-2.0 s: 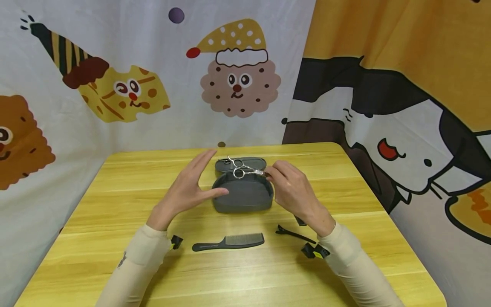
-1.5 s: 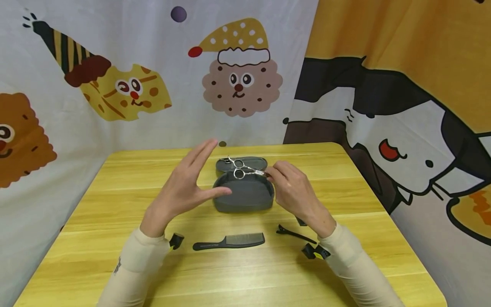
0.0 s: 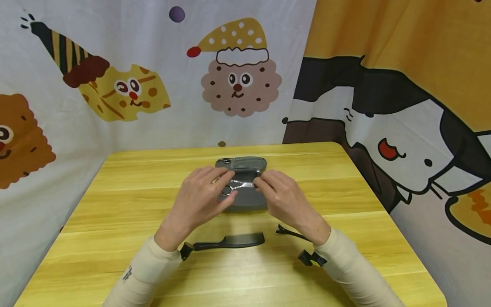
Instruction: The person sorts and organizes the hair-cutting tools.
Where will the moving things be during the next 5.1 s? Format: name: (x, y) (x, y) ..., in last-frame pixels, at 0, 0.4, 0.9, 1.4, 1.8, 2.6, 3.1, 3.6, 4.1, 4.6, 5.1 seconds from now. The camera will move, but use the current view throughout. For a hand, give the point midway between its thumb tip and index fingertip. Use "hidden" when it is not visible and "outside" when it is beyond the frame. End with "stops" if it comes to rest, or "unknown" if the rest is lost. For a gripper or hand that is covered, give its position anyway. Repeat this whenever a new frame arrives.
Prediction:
silver hair-cutting scissors: (245, 184) (244, 185) (243, 184) (242, 183) (241, 184) (238, 181) (229, 175) (221, 170) (219, 170) stops
left hand: (235, 183) (235, 187) (235, 186) (234, 185) (234, 184) (230, 182) (221, 178) (213, 174) stops
right hand: (257, 185) (257, 185) (256, 185) (254, 186) (249, 188) (246, 186) (257, 174) (268, 167) (274, 169) (274, 178) (271, 183)

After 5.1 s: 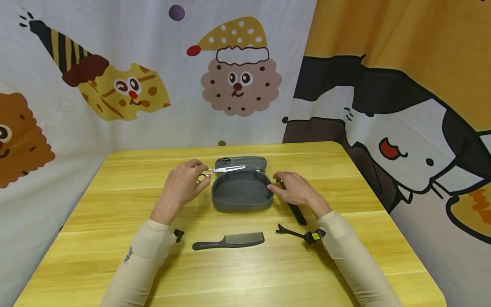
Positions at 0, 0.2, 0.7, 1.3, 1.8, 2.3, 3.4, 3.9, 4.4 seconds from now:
silver hair-cutting scissors: (217, 171) (217, 171) (216, 171) (217, 170) (216, 167) (212, 163) (207, 166) (210, 165) (217, 164)
left hand: (209, 174) (208, 175) (208, 175) (209, 174) (209, 170) (205, 166) (201, 168) (205, 165) (212, 165)

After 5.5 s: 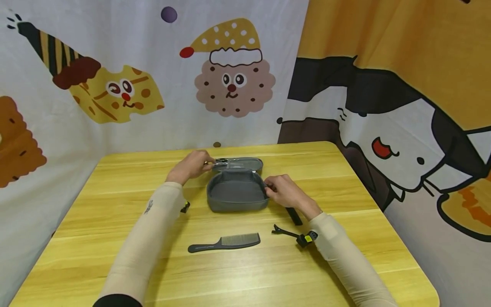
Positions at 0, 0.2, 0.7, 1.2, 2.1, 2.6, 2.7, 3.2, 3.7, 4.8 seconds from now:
silver hair-cutting scissors: (219, 164) (222, 163) (228, 162) stops
left hand: (216, 164) (219, 165) (226, 164) (225, 167) (230, 164) (230, 162) (230, 163) (229, 163) (227, 165) (221, 186)

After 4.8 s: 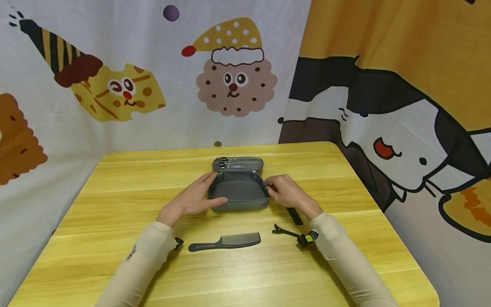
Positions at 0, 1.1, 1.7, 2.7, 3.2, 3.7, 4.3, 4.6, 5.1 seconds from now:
black hair clip: (292, 234) (292, 234) (292, 234) (292, 234) (292, 234) (292, 233) (293, 230) (293, 230) (292, 213)
right hand: (267, 190) (264, 188) (260, 183) (277, 216) (285, 231) (291, 237) (292, 235) (291, 235) (291, 217)

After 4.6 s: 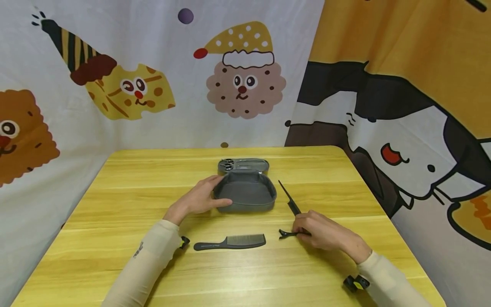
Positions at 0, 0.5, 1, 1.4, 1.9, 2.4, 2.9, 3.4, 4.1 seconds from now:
black hair clip: (298, 233) (297, 216) (288, 200) (275, 191) (263, 181) (263, 180) (261, 181) (256, 185) (255, 188)
right hand: (297, 237) (297, 220) (287, 205) (275, 195) (264, 184) (262, 184) (262, 186) (258, 190) (257, 191)

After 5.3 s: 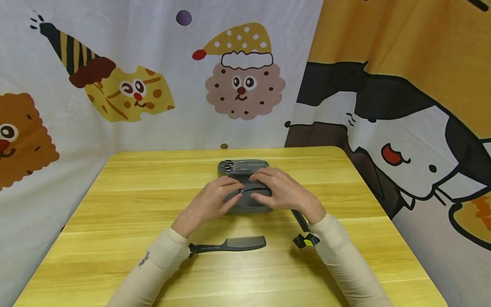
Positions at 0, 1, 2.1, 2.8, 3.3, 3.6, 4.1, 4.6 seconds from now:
black hair clip: (252, 189) (244, 183) (244, 182) (244, 184) (247, 182) stops
left hand: (245, 193) (232, 187) (231, 185) (232, 187) (236, 183) stops
right hand: (251, 189) (260, 180) (270, 188) stops

